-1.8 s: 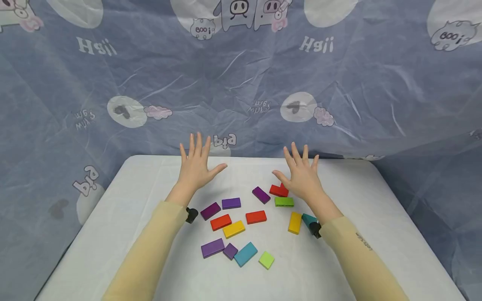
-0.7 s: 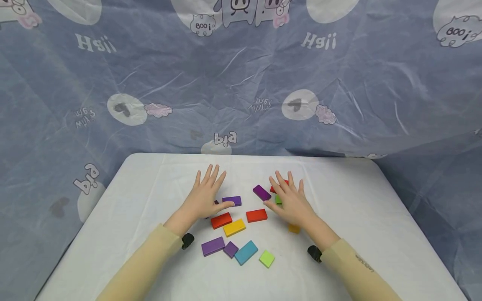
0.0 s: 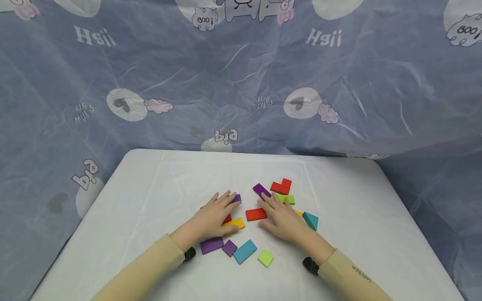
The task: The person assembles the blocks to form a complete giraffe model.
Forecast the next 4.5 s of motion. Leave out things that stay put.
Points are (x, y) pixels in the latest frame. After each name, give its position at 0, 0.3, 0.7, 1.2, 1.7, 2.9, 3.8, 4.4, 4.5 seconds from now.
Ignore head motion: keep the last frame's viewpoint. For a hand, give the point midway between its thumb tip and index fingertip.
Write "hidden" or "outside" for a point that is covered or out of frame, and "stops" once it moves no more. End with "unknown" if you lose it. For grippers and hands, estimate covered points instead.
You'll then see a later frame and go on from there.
red rectangular block: (256, 215) (256, 215) (256, 215) (260, 219) (260, 221) stops
purple rectangular block: (212, 245) (212, 245) (212, 245) (212, 245) (212, 245) (213, 247) (228, 237) (239, 235) (239, 235)
left hand: (244, 216) (242, 226) (244, 225) (248, 220) (249, 222) (230, 237) (233, 240) (239, 237) (241, 238)
right hand: (263, 213) (263, 216) (264, 217) (267, 221) (268, 223) stops

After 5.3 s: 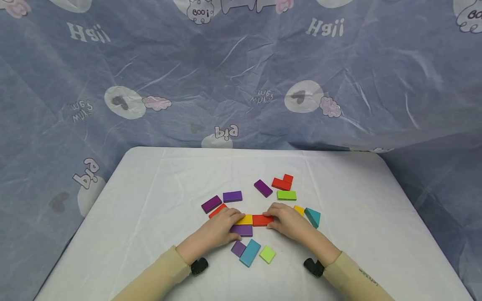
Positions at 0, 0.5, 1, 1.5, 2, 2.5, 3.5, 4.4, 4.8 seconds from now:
blue rectangular block: (250, 253) (250, 253) (250, 253) (250, 253) (248, 256) (247, 260) (268, 240) (262, 231) (264, 231)
right hand: (270, 222) (270, 221) (270, 221) (268, 221) (249, 254) (250, 260) (272, 242) (268, 233) (268, 228)

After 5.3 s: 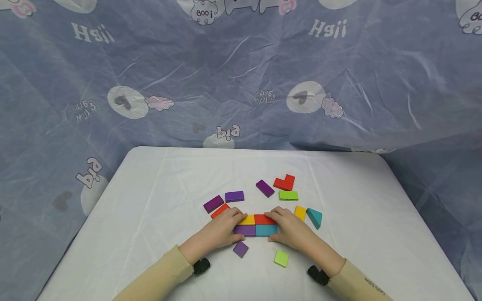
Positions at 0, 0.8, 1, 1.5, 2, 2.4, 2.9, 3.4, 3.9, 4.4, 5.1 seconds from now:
red rectangular block: (221, 210) (223, 211) (222, 212) (220, 219) (220, 222) (221, 234) (236, 255) (236, 251) (238, 250) stops
dark magenta rectangular block: (214, 203) (217, 202) (217, 203) (217, 210) stops
left hand: (251, 227) (227, 208) (224, 211) (224, 216) (223, 228) (224, 236) (238, 258) (242, 256) stops

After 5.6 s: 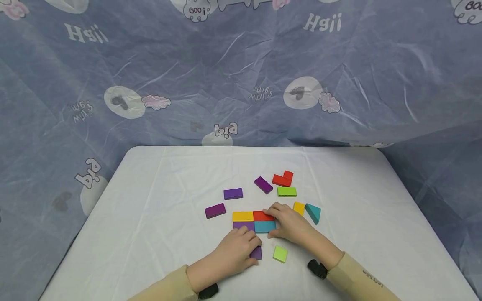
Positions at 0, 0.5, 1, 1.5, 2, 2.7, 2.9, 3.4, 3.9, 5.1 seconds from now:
small purple square block: (256, 253) (252, 255) (238, 270) (237, 268) stops
left hand: (265, 255) (260, 259) (247, 275) (245, 274) (244, 268) (246, 259) (244, 240) stops
right hand: (270, 224) (270, 224) (270, 224) (270, 224) (270, 224) (270, 224) (270, 224) (270, 224) (270, 224) (301, 215)

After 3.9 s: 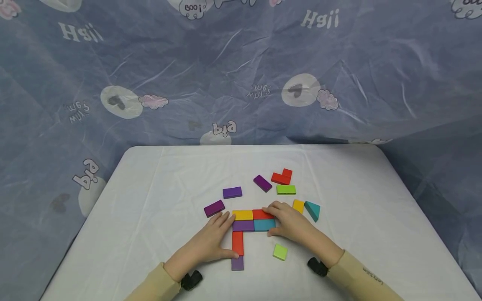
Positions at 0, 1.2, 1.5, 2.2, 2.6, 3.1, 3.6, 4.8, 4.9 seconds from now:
yellow rectangular block: (298, 207) (296, 211) (294, 216) (286, 236) (278, 246) (274, 245) stops
right hand: (270, 222) (300, 213) (298, 220) (289, 241) (282, 252) (278, 250) (277, 248) (279, 248) (281, 250)

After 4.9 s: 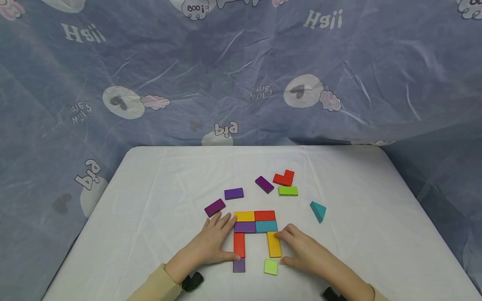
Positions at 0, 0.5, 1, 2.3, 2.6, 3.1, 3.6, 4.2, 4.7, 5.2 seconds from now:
right hand: (283, 252) (285, 255) (284, 255) (278, 278) (279, 273) (278, 269) (278, 268) (286, 223) (292, 196) (288, 199)

